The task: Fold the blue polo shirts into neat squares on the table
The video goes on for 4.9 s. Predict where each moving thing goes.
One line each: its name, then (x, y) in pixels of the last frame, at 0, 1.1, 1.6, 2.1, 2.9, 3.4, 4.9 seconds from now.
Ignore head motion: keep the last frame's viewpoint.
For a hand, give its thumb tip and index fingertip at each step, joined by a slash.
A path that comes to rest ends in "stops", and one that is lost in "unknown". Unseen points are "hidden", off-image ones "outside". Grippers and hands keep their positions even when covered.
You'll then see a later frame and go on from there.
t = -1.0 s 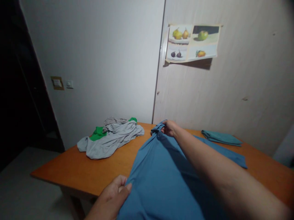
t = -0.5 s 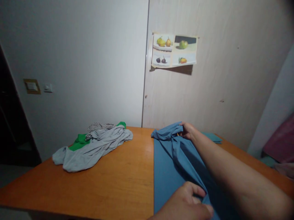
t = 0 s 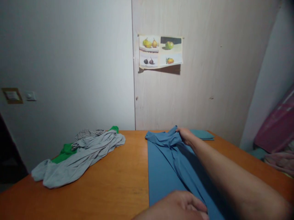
blue polo shirt: (177, 170) (181, 162) (181, 167) (179, 169) (177, 168) (181, 160) (175, 164)
left hand: outside/(208, 218) (148, 141)/(148, 142) (152, 145)/(151, 144) unknown
right hand: (175, 132)/(175, 132) (165, 176)/(163, 158) (169, 158)/(168, 162) (156, 157)/(162, 141) (155, 148)/(158, 150) (152, 158)/(157, 153) (170, 132)/(169, 135)

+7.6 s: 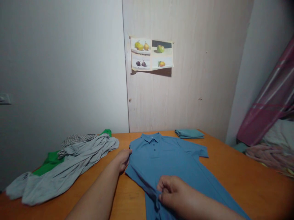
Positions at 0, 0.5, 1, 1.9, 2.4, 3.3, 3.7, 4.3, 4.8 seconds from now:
blue polo shirt: (172, 171) (170, 174) (163, 176) (165, 172) (162, 169) (167, 171) (165, 171) (160, 166) (152, 165)
left hand: (135, 151)/(136, 152) (127, 164)/(124, 165) (115, 162)/(114, 161) (116, 156)/(114, 149) (111, 151)/(110, 154) (127, 169)/(132, 166) (120, 169)/(122, 165) (116, 173)/(120, 170) (118, 174)/(122, 170)
right hand: (161, 202)/(158, 198) (153, 188)/(149, 187) (159, 183)/(155, 185) (158, 186)/(155, 189) (158, 187)/(155, 190) (158, 187)/(156, 191) (158, 190)/(155, 192) (138, 149)/(139, 147) (144, 137)/(143, 139)

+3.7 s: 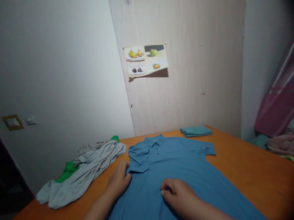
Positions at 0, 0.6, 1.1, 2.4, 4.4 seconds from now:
blue polo shirt: (171, 173) (166, 168) (158, 168) (158, 169) (171, 169)
left hand: (127, 173)/(129, 169) (125, 177)/(128, 174) (126, 179)/(130, 174) (132, 177)/(133, 177) (138, 174)/(137, 176)
right hand: (165, 193)/(162, 195) (143, 153)/(145, 150) (148, 140)/(148, 142) (147, 150)/(147, 149) (194, 135)/(194, 136)

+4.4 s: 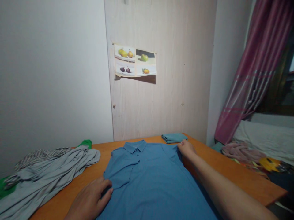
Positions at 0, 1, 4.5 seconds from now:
blue polo shirt: (152, 178) (143, 181) (142, 195)
left hand: (113, 189)/(110, 191) (113, 190)/(111, 191) (96, 190)/(87, 199)
right hand: (174, 142)/(175, 143) (149, 163)/(151, 155) (167, 166)/(165, 162)

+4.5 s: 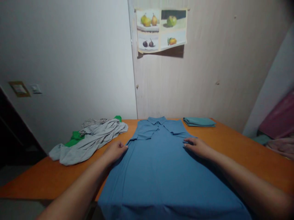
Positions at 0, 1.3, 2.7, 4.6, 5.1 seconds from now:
blue polo shirt: (160, 159) (160, 154) (158, 147) (162, 158) (166, 159)
left hand: (127, 148)/(121, 152) (124, 146)/(121, 149) (142, 123)/(142, 123) (131, 137)/(129, 140) unknown
right hand: (185, 144)/(183, 141) (186, 161)/(183, 153) unknown

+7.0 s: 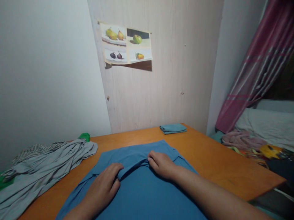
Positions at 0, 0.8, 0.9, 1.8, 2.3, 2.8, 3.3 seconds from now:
blue polo shirt: (140, 183) (137, 177) (137, 178) (139, 183) (140, 184) (142, 198) outside
left hand: (118, 180)/(124, 169) (117, 175)/(123, 170) (117, 176)/(122, 176) (115, 176)/(108, 165) (116, 172)/(110, 162) (98, 193)/(96, 180) outside
right hand: (149, 160)/(148, 161) (154, 165)/(149, 164) (156, 168)/(153, 169) (160, 153)/(165, 146) (157, 156)/(161, 147) (160, 157)/(161, 148) (212, 204)/(209, 209)

